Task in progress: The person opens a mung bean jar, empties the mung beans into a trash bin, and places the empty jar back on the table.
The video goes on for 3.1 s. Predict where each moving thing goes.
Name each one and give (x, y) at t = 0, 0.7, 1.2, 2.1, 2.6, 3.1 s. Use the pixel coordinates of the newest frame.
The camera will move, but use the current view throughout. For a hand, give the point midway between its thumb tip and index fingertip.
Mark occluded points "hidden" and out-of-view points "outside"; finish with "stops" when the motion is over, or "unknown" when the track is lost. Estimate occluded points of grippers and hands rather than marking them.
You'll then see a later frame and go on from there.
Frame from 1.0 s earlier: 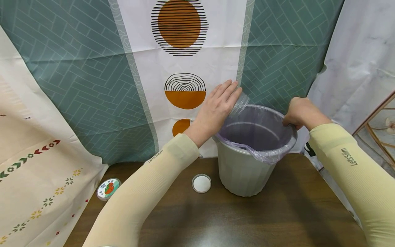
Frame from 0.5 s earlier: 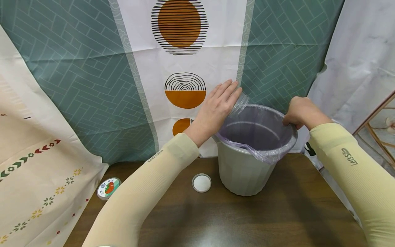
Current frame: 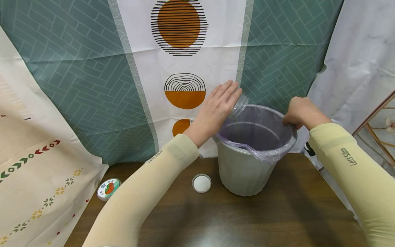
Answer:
left hand: (231, 96) (235, 96) (236, 95) (234, 96) (229, 96) (224, 102)

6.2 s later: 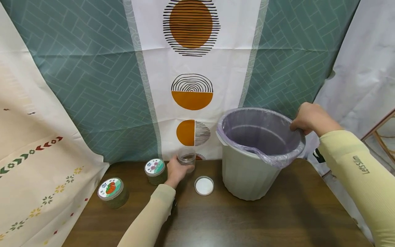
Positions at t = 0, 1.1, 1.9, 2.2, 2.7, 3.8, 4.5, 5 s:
left hand: (184, 161) (178, 154) (169, 156) (169, 157) (171, 161) (160, 166) (144, 169) (154, 172)

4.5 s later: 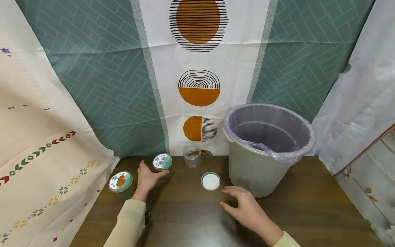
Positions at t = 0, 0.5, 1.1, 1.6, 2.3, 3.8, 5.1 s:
clear jar of mung beans: (163, 169) (164, 167) (172, 171) (191, 176) (206, 189) (206, 190) (199, 187)
jar lid with purple flower label: (162, 162) (162, 161) (171, 165) (194, 169) (217, 185) (218, 186) (212, 184)
left hand: (152, 165) (161, 167) (169, 171) (190, 176) (208, 189) (209, 190) (202, 188)
right hand: (219, 199) (219, 198) (219, 197) (218, 181) (213, 184) (212, 185) (207, 184)

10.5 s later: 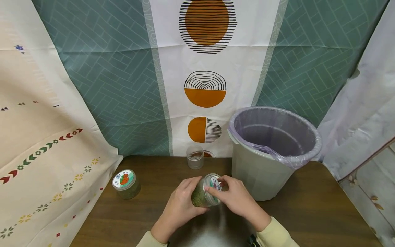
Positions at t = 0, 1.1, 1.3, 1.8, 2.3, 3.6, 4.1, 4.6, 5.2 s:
clear jar of mung beans: (204, 192) (201, 193) (201, 193) (194, 189) (184, 184) (185, 186) (184, 186) (184, 186) (179, 178)
jar lid with purple flower label: (214, 187) (213, 189) (213, 190) (211, 186) (212, 187) (214, 199) (213, 196) (214, 197) (217, 197)
left hand: (203, 194) (202, 195) (202, 195) (192, 191) (183, 186) (183, 188) (182, 188) (183, 188) (179, 178)
right hand: (210, 185) (207, 189) (206, 191) (206, 186) (207, 189) (213, 203) (213, 199) (213, 194) (214, 177)

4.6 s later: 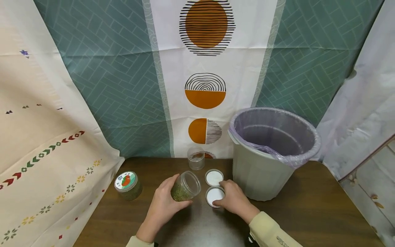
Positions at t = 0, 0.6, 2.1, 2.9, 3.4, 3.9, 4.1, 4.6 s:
clear jar of mung beans: (186, 187) (181, 178) (176, 173) (179, 141) (187, 113) (211, 91) (221, 82) (236, 85)
left hand: (184, 188) (180, 179) (176, 173) (178, 142) (186, 114) (208, 92) (218, 83) (233, 82)
right hand: (214, 194) (215, 177) (310, 128) (309, 133) (306, 132) (305, 132) stops

